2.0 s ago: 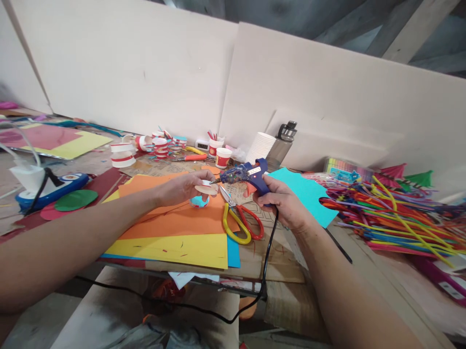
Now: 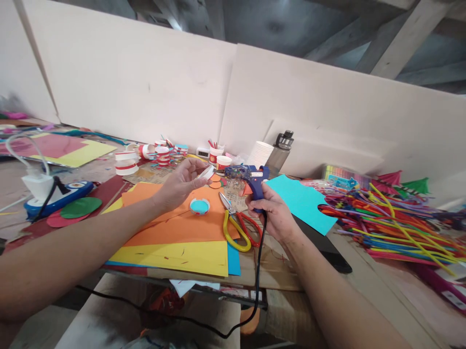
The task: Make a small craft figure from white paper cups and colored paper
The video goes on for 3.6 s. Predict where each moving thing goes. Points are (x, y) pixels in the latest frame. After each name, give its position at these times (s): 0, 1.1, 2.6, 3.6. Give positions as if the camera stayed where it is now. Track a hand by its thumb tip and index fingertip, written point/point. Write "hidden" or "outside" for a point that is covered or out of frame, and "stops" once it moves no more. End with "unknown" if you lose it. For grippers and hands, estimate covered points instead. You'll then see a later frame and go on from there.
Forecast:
left hand: (209, 180)/(204, 169) (201, 174)/(208, 177) (204, 182)/(207, 184) (205, 182)/(205, 182)
right hand: (251, 206)/(250, 189) (249, 196)/(249, 190) (247, 198)/(247, 193) (246, 198)/(247, 192)

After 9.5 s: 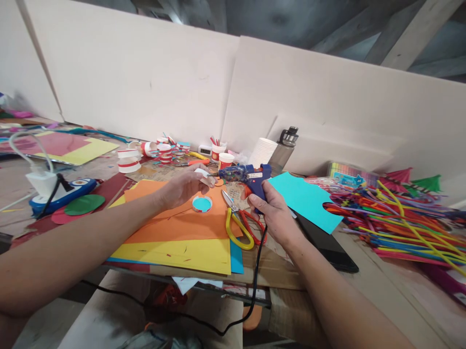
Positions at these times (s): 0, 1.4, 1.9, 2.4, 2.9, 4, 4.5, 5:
blue hot glue gun: (250, 175) (249, 177) (250, 177) (250, 177) (262, 175) hidden (258, 191) (259, 191)
white paper cup base: (203, 175) (203, 175) (203, 175) (203, 174) (205, 175) (199, 172) (198, 173) (191, 166)
left hand: (206, 178)/(207, 178) (206, 174)/(205, 176) (206, 174)/(206, 177) (206, 173)/(205, 177) (204, 173)/(208, 178) (199, 168)/(204, 174) (199, 169)/(203, 173) (189, 159)/(195, 161)

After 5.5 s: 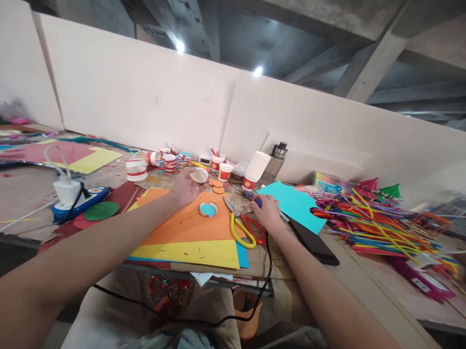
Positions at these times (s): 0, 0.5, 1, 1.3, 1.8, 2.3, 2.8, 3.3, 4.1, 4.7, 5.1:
blue hot glue gun: (253, 198) (255, 199) (254, 200) (254, 199) (254, 198) (254, 198) (254, 199) (254, 199) (254, 200) (260, 205) (260, 205)
white paper cup base: (199, 175) (201, 179) (200, 173) (197, 169) (207, 177) (207, 178) (209, 178) (208, 181) (207, 176) (211, 183) (214, 185)
left hand: (197, 170)/(203, 170) (199, 172)/(204, 171) (196, 167)/(203, 165) (193, 164)/(199, 161) (206, 173)/(208, 175) (205, 174)/(209, 173) (212, 177)/(208, 177) (213, 181)/(208, 180) (204, 169)/(210, 170) (209, 173)/(215, 176) (211, 173)/(220, 181)
right hand: (254, 201)/(253, 199) (253, 202)/(253, 199) (253, 201)/(252, 199) (253, 201)/(252, 200) (252, 202)/(251, 199) (251, 202)/(250, 199) (251, 202)/(250, 199) (250, 202)/(250, 199) (250, 202)/(248, 199) (218, 183)/(217, 185) (220, 184)/(221, 188)

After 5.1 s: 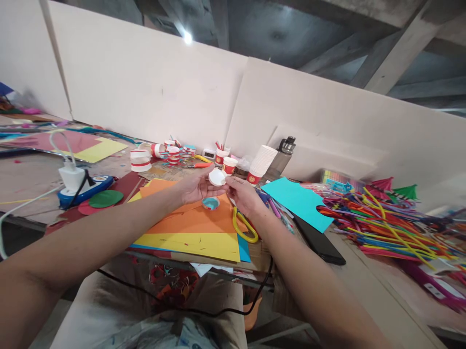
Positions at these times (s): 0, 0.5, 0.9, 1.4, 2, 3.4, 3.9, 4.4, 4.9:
left hand: (215, 165)/(224, 173) (212, 162)/(226, 175) (216, 165)/(228, 172) (219, 172)/(226, 173) (220, 178)/(221, 172) (222, 188)/(225, 177) stops
right hand: (224, 177)/(224, 181) (225, 173)/(226, 181) (228, 175)/(229, 178) (229, 179)/(229, 177) (230, 178)/(233, 172) (226, 183)/(228, 178) stops

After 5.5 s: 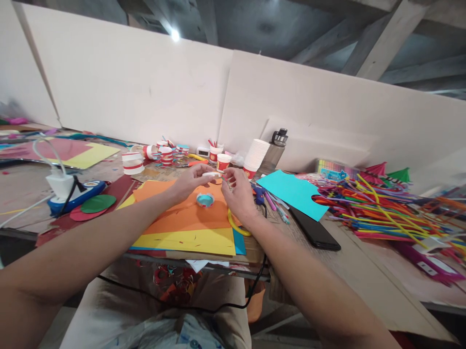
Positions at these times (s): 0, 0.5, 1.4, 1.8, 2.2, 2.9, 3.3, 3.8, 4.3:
blue hot glue gun: (258, 194) (258, 194) (255, 189) (261, 172) (253, 171) (245, 173) (246, 173) (249, 171) hidden
white paper cup base: (212, 175) (209, 171) (208, 171) (208, 171) (208, 169) (206, 170) stops
left hand: (216, 175)/(215, 173) (212, 170)/(212, 170) (212, 171)/(211, 173) (212, 172)/(210, 173) (210, 169)/(210, 171) (211, 169)/(209, 171) (211, 169)/(209, 171) (207, 165)/(210, 167) (202, 158)/(209, 163)
right hand: (224, 182)/(223, 173) (228, 179)/(224, 173) (255, 193)/(259, 195) (259, 183)/(263, 178) (248, 176)/(248, 175) (239, 184)/(243, 184) (239, 184)/(243, 184) (242, 181)/(245, 181) unknown

